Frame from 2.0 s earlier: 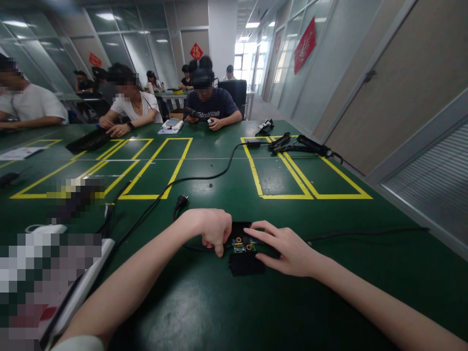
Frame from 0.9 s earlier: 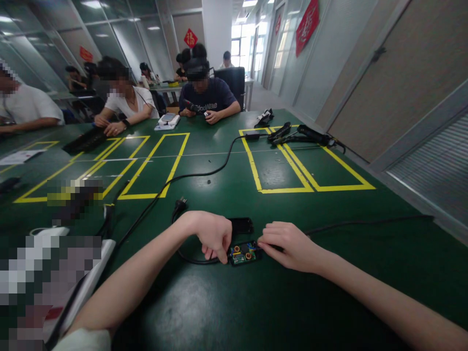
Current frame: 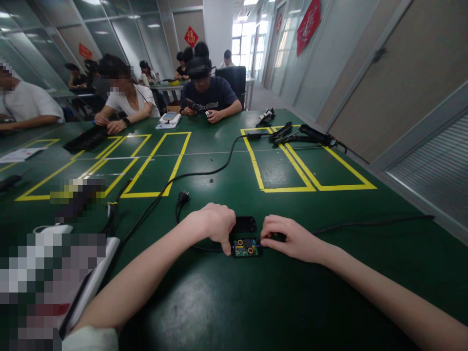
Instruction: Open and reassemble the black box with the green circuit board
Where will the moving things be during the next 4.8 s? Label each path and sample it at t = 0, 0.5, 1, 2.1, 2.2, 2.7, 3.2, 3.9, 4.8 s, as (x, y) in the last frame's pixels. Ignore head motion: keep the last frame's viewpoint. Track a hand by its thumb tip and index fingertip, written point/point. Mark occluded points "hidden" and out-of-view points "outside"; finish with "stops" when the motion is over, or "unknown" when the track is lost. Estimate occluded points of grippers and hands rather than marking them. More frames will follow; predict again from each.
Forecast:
black plastic box base: (246, 253) (248, 255) (248, 255) (248, 255) (248, 255) (248, 256) (260, 257) (259, 237) (257, 230)
black plastic box lid: (243, 224) (246, 229) (247, 229) (248, 238) (248, 241) (249, 246) (259, 248) (260, 231) (257, 224)
left hand: (226, 257)/(223, 238) (236, 256)/(246, 222) (237, 251)/(242, 230) (229, 254)/(240, 236) (230, 259)/(241, 236) (240, 251)/(240, 241) (247, 252)/(247, 243) (242, 241)/(248, 228) (249, 233)/(249, 226)
right hand: (259, 241)/(266, 245) (261, 241)/(252, 232) (260, 236)/(255, 233) (263, 239)/(252, 230) (264, 238)/(253, 230) (259, 249)/(254, 246) (262, 262)/(255, 249) (255, 240)/(252, 231) (260, 230)/(253, 221)

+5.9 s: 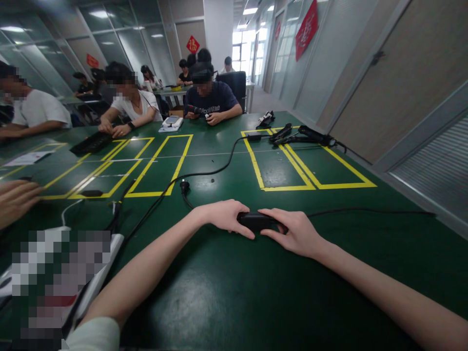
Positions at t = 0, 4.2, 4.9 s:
green circuit board with power cord: hidden (326, 184) (284, 201)
black plastic box lid: (257, 218) hidden (234, 209)
left hand: (256, 240)/(241, 228) (276, 248)/(282, 236) (271, 234)/(269, 220)
right hand: (262, 230)/(256, 215) (318, 187)/(323, 184) (280, 206)/(276, 197)

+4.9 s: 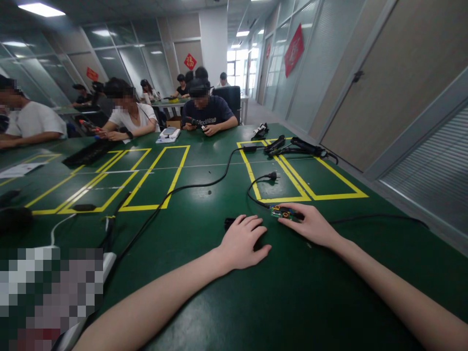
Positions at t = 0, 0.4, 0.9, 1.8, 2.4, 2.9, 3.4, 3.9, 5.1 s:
green circuit board with power cord: (282, 213) (276, 214) (253, 240) (238, 247) (238, 247) (239, 243) (239, 244) (242, 244) (245, 262)
black plastic box base: hidden (252, 234) (235, 246) (242, 261) (242, 261) (242, 261) (242, 261) (242, 261) (245, 264)
left hand: (270, 248)/(268, 233) (265, 234)/(262, 212) (246, 246)/(242, 237) (223, 247)/(223, 245) (223, 250)/(228, 237) (222, 247)/(229, 237) (219, 244)/(209, 251) (222, 237)/(208, 252) (226, 254)/(211, 267)
right hand: (279, 218)/(274, 208) (272, 220)/(267, 210) (250, 250)/(243, 238) (238, 269)/(231, 234) (249, 254)/(238, 239) (248, 246)/(239, 231) (262, 232)/(277, 247) (263, 230)/(283, 248) (259, 254)/(271, 266)

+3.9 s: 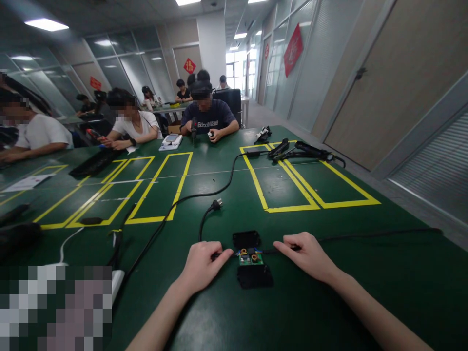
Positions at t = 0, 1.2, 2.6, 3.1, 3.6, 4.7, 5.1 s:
green circuit board with power cord: (250, 257) (254, 276) (251, 263) (250, 263) (250, 263) hidden hidden
black plastic box lid: (246, 239) (246, 239) (247, 240) (248, 243) (249, 246) (251, 259) (251, 259)
left hand: (229, 249)/(216, 266) (234, 268)/(219, 281) (238, 254)/(237, 231) (246, 278)/(243, 234) (244, 277)/(243, 243) (249, 276)/(242, 262) (247, 273)/(248, 253)
right hand: (272, 242)/(293, 260) (269, 268)/(281, 280) (266, 249)/(263, 248) (263, 245)/(256, 239) (260, 247)/(258, 245) (264, 272)/(255, 259) (258, 271)/(249, 258)

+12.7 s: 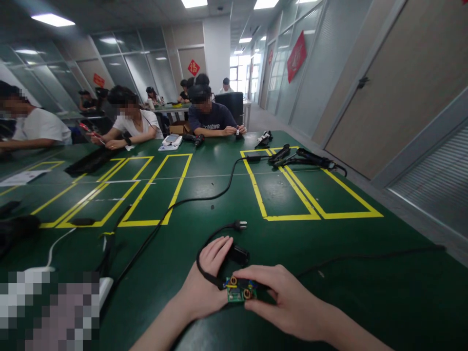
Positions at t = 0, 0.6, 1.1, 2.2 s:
green circuit board with power cord: (241, 290) (240, 282) (235, 271) (240, 265)
left hand: (234, 285)/(233, 241) (216, 260)/(215, 229) (204, 252)/(177, 223) (224, 263)/(232, 255)
right hand: (247, 308)/(229, 283) (243, 295)/(231, 273) (241, 278)/(232, 262) (256, 277)/(236, 250)

